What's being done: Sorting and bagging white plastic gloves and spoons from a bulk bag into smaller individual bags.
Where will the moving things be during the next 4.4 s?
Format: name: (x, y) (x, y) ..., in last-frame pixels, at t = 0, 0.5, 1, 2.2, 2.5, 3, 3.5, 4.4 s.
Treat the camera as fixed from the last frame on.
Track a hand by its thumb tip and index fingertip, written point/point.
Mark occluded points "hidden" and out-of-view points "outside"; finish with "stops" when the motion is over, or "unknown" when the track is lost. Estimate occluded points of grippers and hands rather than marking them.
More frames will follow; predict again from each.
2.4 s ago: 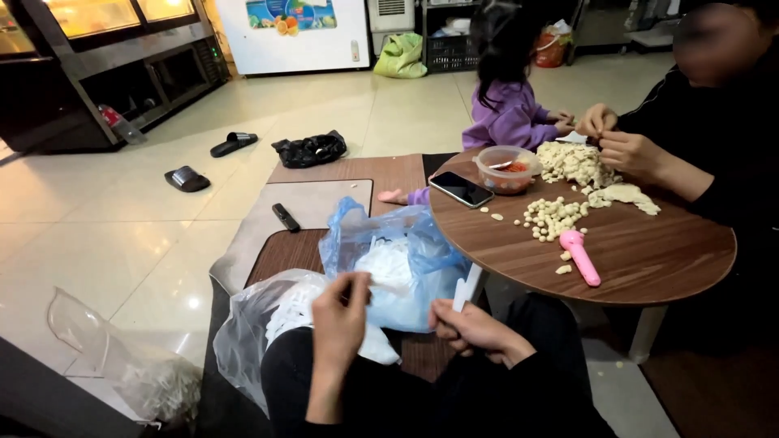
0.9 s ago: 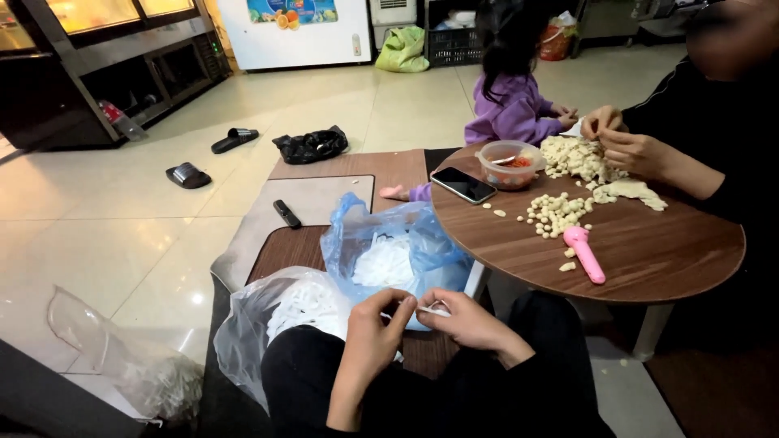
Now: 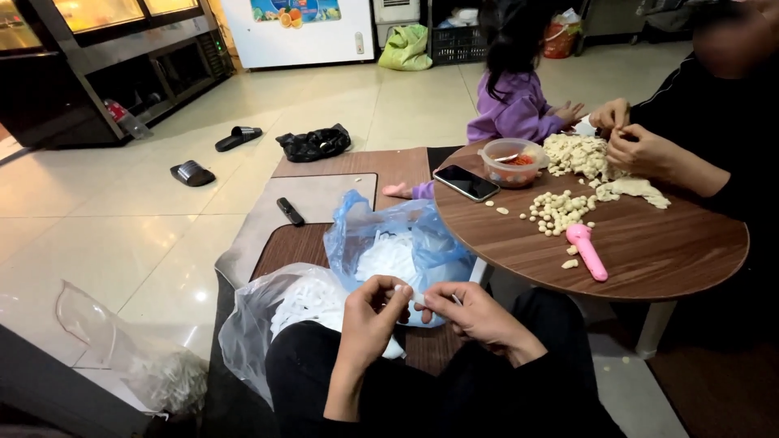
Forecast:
small bunch of white plastic spoons: (448, 299) (452, 288) (456, 273) (432, 304) (442, 307) (483, 316) (476, 331) hidden
white plastic spoon: (417, 298) (434, 304) (429, 297) hidden hidden hidden hidden hidden
white plastic spoon: hidden hidden hidden hidden (424, 304) (298, 235) hidden hidden
left hand: (409, 292)/(409, 294) (419, 316)/(415, 332) (418, 314)/(418, 332) (414, 301)/(400, 262) (413, 304)/(411, 306) (249, 287)/(250, 274) (410, 305)/(400, 288) (309, 234)/(305, 228)
right hand: (428, 298)/(423, 315) (444, 279)/(434, 287) (441, 275)/(432, 275) (424, 308)/(418, 319) (425, 310)/(422, 317) (474, 263)/(461, 279) (459, 260)/(437, 280) (458, 262)/(428, 288)

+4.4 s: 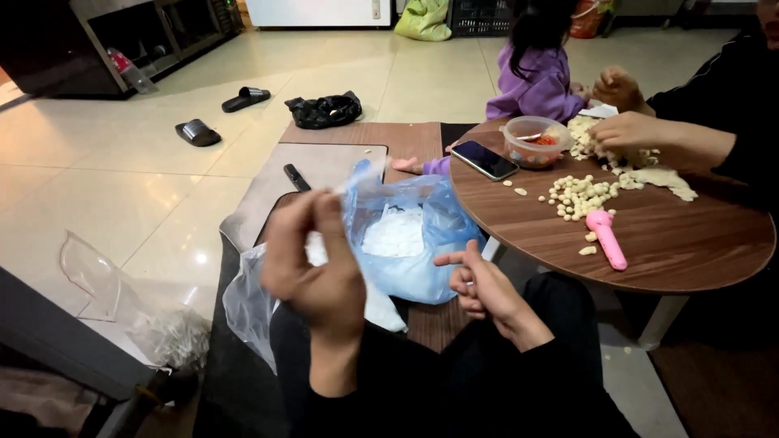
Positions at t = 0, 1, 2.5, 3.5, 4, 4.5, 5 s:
large bunch of white plastic spoons: hidden hidden hidden (285, 257) (280, 255) (271, 253) (277, 235)
clear plastic bag of white spoons: (262, 298) (262, 298) (271, 230) (279, 254) (280, 256) (289, 265) (289, 265)
left hand: (330, 193)/(326, 186) (287, 270)/(290, 267) (288, 281)/(278, 256) (287, 260)/(281, 260) (270, 256)/(266, 262) (262, 256)/(269, 263) (274, 227)/(268, 231)
right hand: (473, 238)/(438, 263) (363, 230)/(355, 243) (307, 260)/(312, 255) (293, 250)/(302, 259) (294, 231)/(290, 234) (287, 235)/(283, 237) (286, 219)/(270, 224)

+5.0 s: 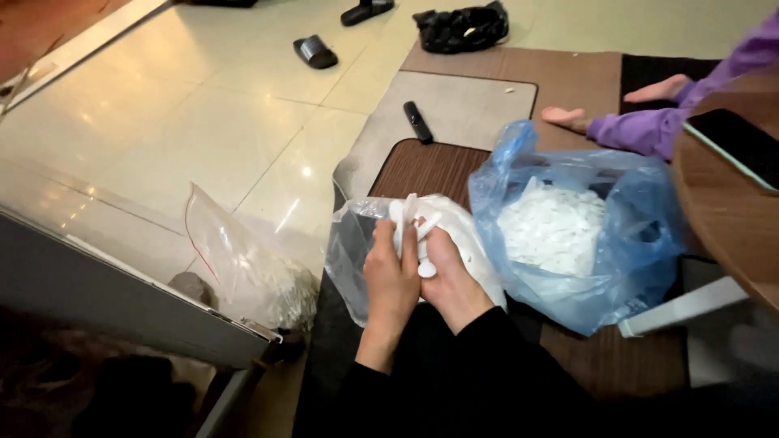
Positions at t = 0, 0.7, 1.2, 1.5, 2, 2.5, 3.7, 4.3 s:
large bunch of white plastic spoons: (413, 234) (664, 329) (760, 342) (753, 321) (716, 336) (710, 306) outside outside
left hand: (415, 230)/(403, 229) (664, 299)/(628, 250) outside outside (627, 327)/(619, 266) (608, 276)/(681, 267) outside outside
right hand: (424, 209)/(401, 211) (714, 252)/(620, 237) (751, 245)/(700, 254) (763, 259)/(722, 232) outside/(753, 232) (683, 309)/(663, 305) outside outside

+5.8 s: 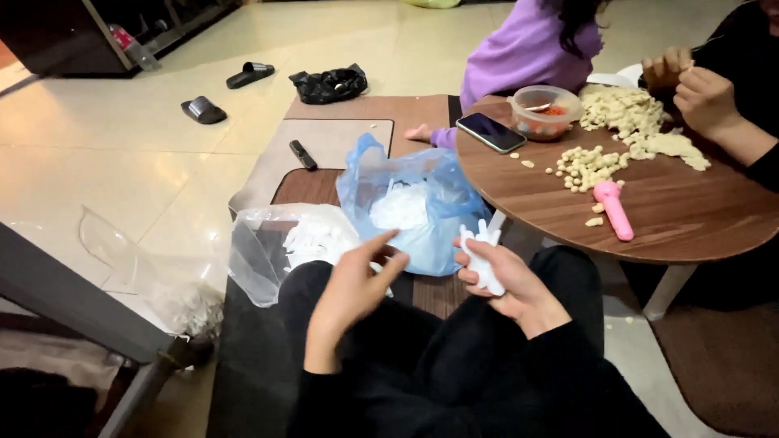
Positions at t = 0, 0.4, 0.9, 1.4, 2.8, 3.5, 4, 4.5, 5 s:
large bunch of white plastic spoons: (482, 258) (465, 264) (468, 263) (476, 255) (487, 260) (463, 261) (488, 258) (479, 264) (456, 263)
white plastic spoon: hidden (439, 248) (425, 243) (353, 177) hidden hidden hidden hidden hidden
white plastic spoon: hidden hidden hidden hidden hidden (433, 258) (353, 215) hidden hidden
left hand: (405, 260)/(396, 233) (441, 254)/(438, 241) (402, 234)/(403, 239) (348, 209)/(330, 190) (262, 188)/(261, 185) (430, 245)/(432, 258) (319, 221)/(330, 217) (353, 209)/(344, 205) (424, 251)/(421, 263)
right hand: (466, 236)/(458, 242) (453, 239)/(450, 259) (451, 239)/(451, 254) (463, 236)/(456, 237) (469, 241)/(464, 244) (436, 252)/(443, 266) (468, 246)/(463, 259) (462, 247)/(449, 249) (435, 254)/(439, 281)

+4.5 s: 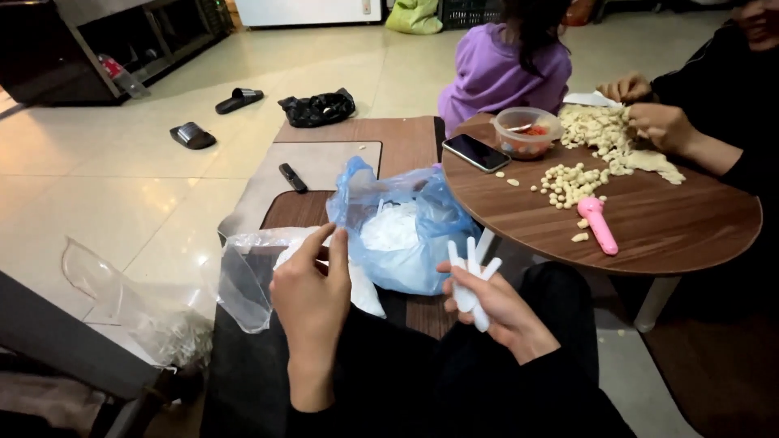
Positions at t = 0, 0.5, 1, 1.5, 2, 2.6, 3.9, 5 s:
large bunch of white plastic spoons: (470, 282) (448, 282) (455, 268) (459, 282) (438, 285) (472, 271) (468, 258) (462, 262)
white plastic spoon: hidden (421, 277) (371, 242) hidden hidden hidden hidden hidden
white plastic spoon: hidden hidden hidden hidden (417, 279) (248, 208) hidden hidden
left hand: (343, 232)/(334, 228) (415, 271)/(413, 283) (343, 223)/(354, 241) (366, 237)/(325, 213) (415, 268)/(412, 268) (209, 282)/(191, 254) (405, 254)/(403, 257) (384, 244)/(361, 220)
right hand: (453, 266)/(440, 268) (426, 274)/(431, 301) (430, 267)/(440, 294) (445, 263)/(438, 267) (427, 279)/(428, 297) (466, 257)/(448, 251) (454, 256)/(455, 272) (456, 256)/(439, 266)

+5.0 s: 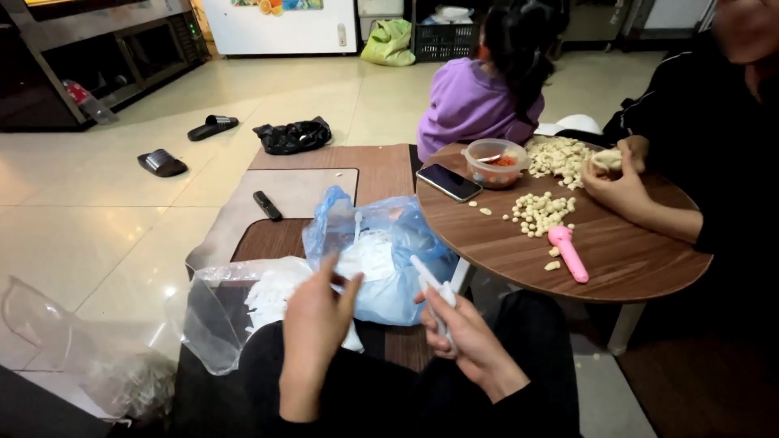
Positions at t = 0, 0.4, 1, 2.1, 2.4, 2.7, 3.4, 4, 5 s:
large bunch of white plastic spoons: (438, 296) (423, 306) (447, 282) (447, 312) (442, 311) (430, 312) (432, 312) (438, 305) (438, 296)
white plastic spoon: hidden (402, 297) (194, 253) hidden hidden hidden hidden hidden hidden
white plastic spoon: hidden hidden hidden (217, 313) (308, 254) hidden hidden hidden hidden
left hand: (359, 281)/(335, 256) (401, 304)/(403, 307) (139, 279)/(143, 272) (150, 420)/(146, 366) (302, 259)/(278, 237) (375, 307)/(356, 290) (365, 295)/(368, 287) (347, 288)/(323, 273) (115, 395)/(120, 347)
right hand: (432, 290)/(416, 300) (410, 306)/(408, 325) (438, 282)/(429, 304) (445, 295)/(431, 297) (439, 292)/(424, 291) (426, 299)/(408, 308) (432, 302)/(416, 308) (438, 302)/(420, 306) (429, 296)/(416, 317)

